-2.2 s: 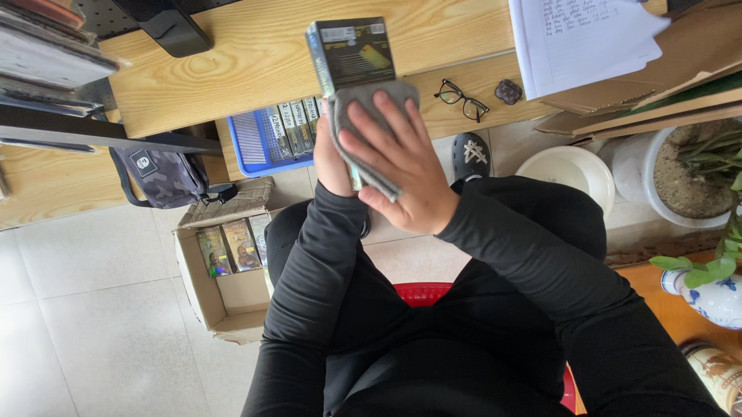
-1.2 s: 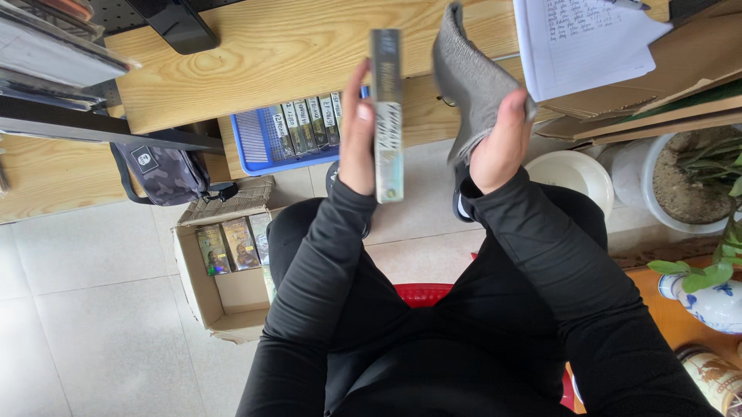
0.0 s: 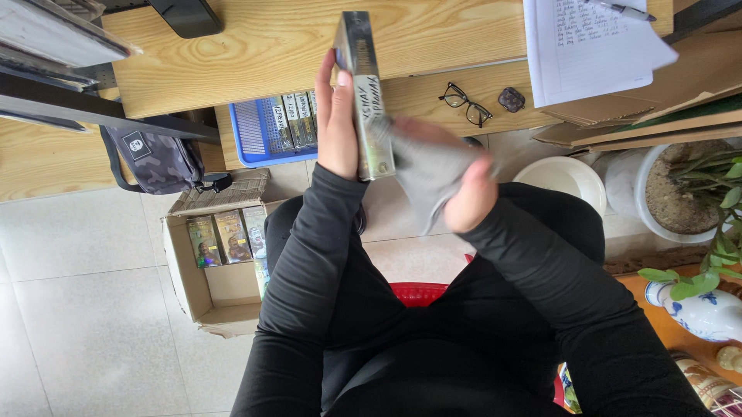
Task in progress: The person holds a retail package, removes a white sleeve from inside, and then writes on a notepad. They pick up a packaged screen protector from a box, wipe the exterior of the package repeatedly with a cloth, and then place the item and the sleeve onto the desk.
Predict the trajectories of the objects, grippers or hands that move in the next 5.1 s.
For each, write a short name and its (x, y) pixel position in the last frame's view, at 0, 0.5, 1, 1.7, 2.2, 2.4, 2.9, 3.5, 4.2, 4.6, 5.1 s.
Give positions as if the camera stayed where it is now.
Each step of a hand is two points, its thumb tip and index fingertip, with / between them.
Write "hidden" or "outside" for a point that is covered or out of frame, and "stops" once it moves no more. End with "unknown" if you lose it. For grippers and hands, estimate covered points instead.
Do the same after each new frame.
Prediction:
green holographic screen protector package: (364, 95) (402, 139) (350, 83) (412, 126) (347, 79) (339, 73) (369, 98) (365, 72) (381, 110) (391, 129) (322, 75)
grey cleaning cloth: (435, 171) (412, 86) (371, 167) (429, 70) (374, 144) (371, 160) (463, 90) (380, 123) (451, 80) (416, 95) (358, 164)
left hand: (343, 78)/(335, 52) (394, 98)/(378, 64) (333, 70)/(323, 45) (408, 103)/(378, 62) (331, 70)/(312, 45) (318, 68)/(309, 48) (355, 93)/(369, 78) (337, 86)/(384, 57) (361, 86)/(385, 83) (392, 95)/(420, 73) (272, 55)/(336, 34)
right hand: (489, 160)/(381, 122) (427, 150)/(393, 87) (402, 237)/(351, 189) (448, 127)/(421, 64) (404, 200)/(361, 151) (409, 214)/(358, 170) (522, 85)/(471, 49) (379, 187)/(357, 131) (498, 96)/(444, 36) (395, 157)/(401, 83) (357, 223)/(327, 179)

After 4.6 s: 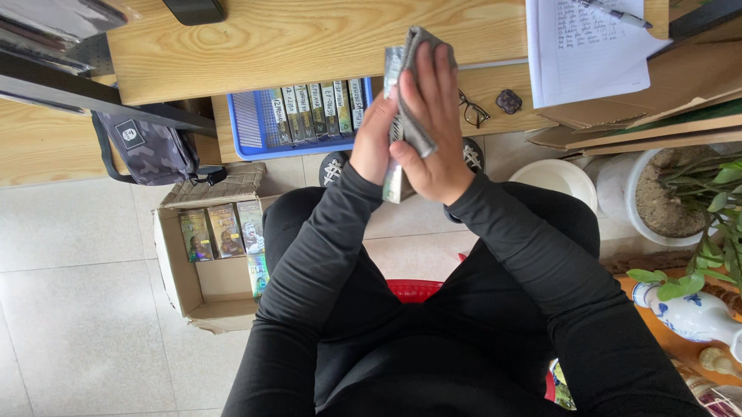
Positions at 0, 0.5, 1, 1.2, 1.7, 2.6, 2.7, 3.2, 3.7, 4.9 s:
green holographic screen protector package: (394, 122) (329, 64) (357, 82) (420, 129) (359, 80) (362, 85) (349, 82) (353, 80) (416, 114) (344, 82)
grey cleaning cloth: (422, 87) (362, 154) (465, 79) (465, 63) (404, 159) (420, 139) (411, 148) (450, 136) (471, 77) (446, 123)
left hand: (398, 87)/(425, 67) (281, 41)/(344, 23) (325, 51)/(349, 46) (395, 90)/(396, 79) (328, 57)/(354, 52) (331, 57)/(333, 26) (315, 51)/(322, 23) (313, 46)/(319, 16) (388, 84)/(373, 41) (323, 72)/(343, 67)
right hand: (399, 149)/(408, 74) (359, 214)/(330, 169) (525, 63)/(477, 39) (490, 95)/(447, 43) (445, 207)/(390, 166) (437, 147)/(399, 110) (431, 162)/(391, 128) (517, 119)/(433, 96) (491, 97)/(459, 43) (513, 93)/(472, 75)

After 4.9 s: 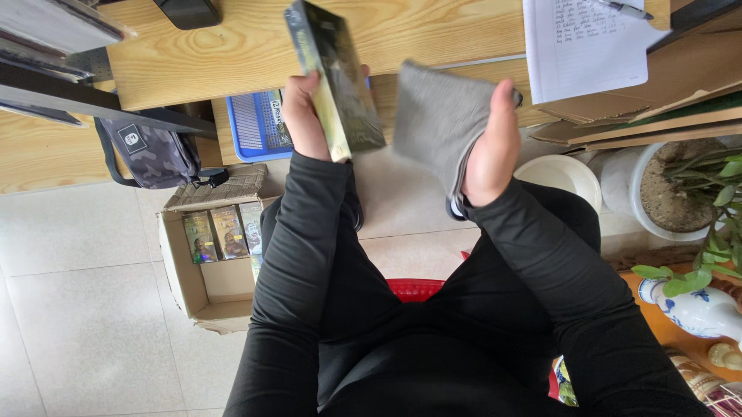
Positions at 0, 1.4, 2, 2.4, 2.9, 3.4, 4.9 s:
green holographic screen protector package: (336, 83) (341, 82) (407, 133) (351, 70) (344, 86) (455, 145) (446, 136)
grey cleaning cloth: (441, 122) (445, 101) (425, 68) (371, 125) (448, 106) (489, 78) (477, 81)
left hand: (314, 74)/(335, 68) (292, 62)/(353, 37) (390, 92)/(418, 89) (309, 66)/(356, 52) (321, 72)/(330, 38) (452, 163)/(455, 97) (444, 156)/(449, 92)
right hand: (506, 90)/(466, 72) (510, 81)/(455, 62) (407, 117)/(403, 47) (365, 187)/(337, 144) (506, 84)/(451, 63) (538, 117)/(468, 74) (505, 78)/(458, 64)

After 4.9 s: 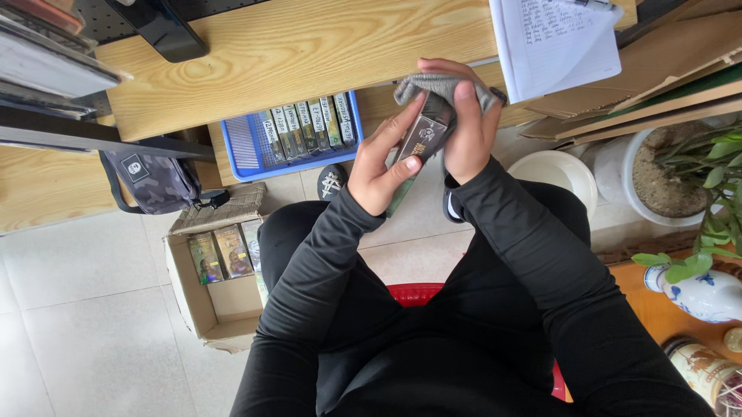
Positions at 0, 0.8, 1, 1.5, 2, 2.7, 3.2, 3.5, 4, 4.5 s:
green holographic screen protector package: (420, 141) (344, 82) (291, 90) (337, 91) (409, 123) (380, 121) (378, 132) (387, 116) (391, 101) (372, 130)
grey cleaning cloth: (441, 88) (364, 127) (345, 154) (390, 154) (477, 69) (404, 96) (400, 107) (427, 89) (438, 84) (394, 106)
left hand: (417, 160)/(419, 100) (305, 96)/(345, 78) (239, 85)/(298, 51) (341, 117)/(303, 67) (372, 141)/(394, 112) (394, 124)/(375, 117) (384, 129)/(379, 123) (401, 128)/(377, 102) (390, 121)/(377, 89) (375, 132)/(375, 109)
right hand: (464, 83)/(423, 73) (366, 198)/(327, 157) (373, 210)/(326, 185) (432, 93)/(378, 97) (446, 74)/(442, 48) (405, 140)/(378, 89) (400, 156)/(371, 109) (423, 101)/(401, 70) (449, 73)/(429, 51) (399, 152)/(369, 108)

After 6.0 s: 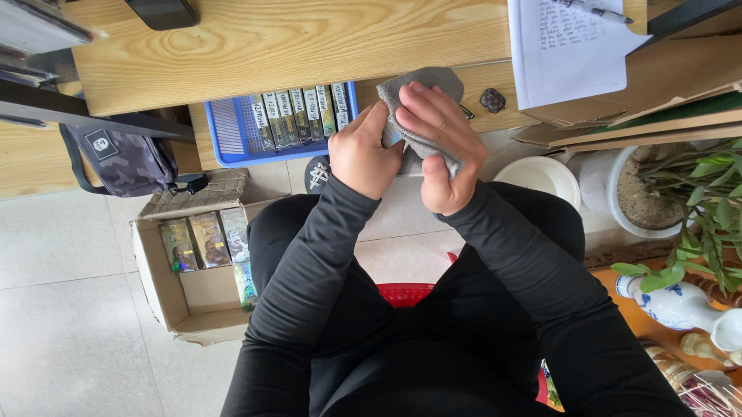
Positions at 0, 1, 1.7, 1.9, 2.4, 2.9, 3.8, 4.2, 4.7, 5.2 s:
green holographic screen protector package: (394, 133) (360, 108) (356, 109) (354, 108) (360, 112) (358, 111) (388, 104) (397, 109) (397, 99) (383, 95)
grey cleaning cloth: (422, 110) (475, 43) (470, 45) (470, 43) (470, 38) (468, 31) stops
stack of white sleeves: hidden hidden hidden hidden hidden hidden hidden hidden (402, 93) (385, 84)
left hand: (401, 128)/(394, 115) (371, 105)/(348, 88) (371, 105)/(346, 85) (370, 106)/(344, 86) (378, 112)/(354, 89) (377, 115)/(356, 82) (397, 132)/(371, 63) (399, 133)/(386, 67) (413, 135)/(373, 55) (404, 135)/(364, 59)
right hand: (432, 167)/(397, 112) (487, 50)/(480, 51) (481, 49)/(479, 47) (483, 50)/(485, 52) (408, 75)/(419, 44) (417, 50)/(412, 25) (403, 101)/(398, 90) (412, 106)/(404, 76) (429, 62)/(428, 35) (426, 87)/(401, 78)

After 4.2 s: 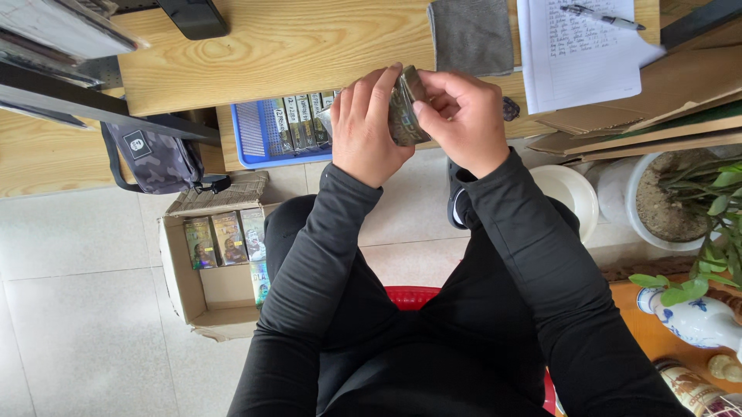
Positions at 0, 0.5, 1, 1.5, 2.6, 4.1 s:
green holographic screen protector package: (406, 107) (406, 97) (392, 92) (369, 80) (415, 44) (300, 47)
stack of white sleeves: hidden (411, 91) (395, 83) (372, 68) outside (488, 21)
left hand: (409, 130)/(396, 67) (422, 133)/(385, 56) (413, 132)/(376, 59) (392, 110)/(332, 37) (386, 86)/(377, 71) (307, 84)/(304, 85)
right hand: (420, 103)/(413, 75) (436, 61)/(437, 36) (433, 85)/(409, 76) (381, 117)/(402, 103) (478, 38)/(495, 10) (535, 16)/(530, 14)

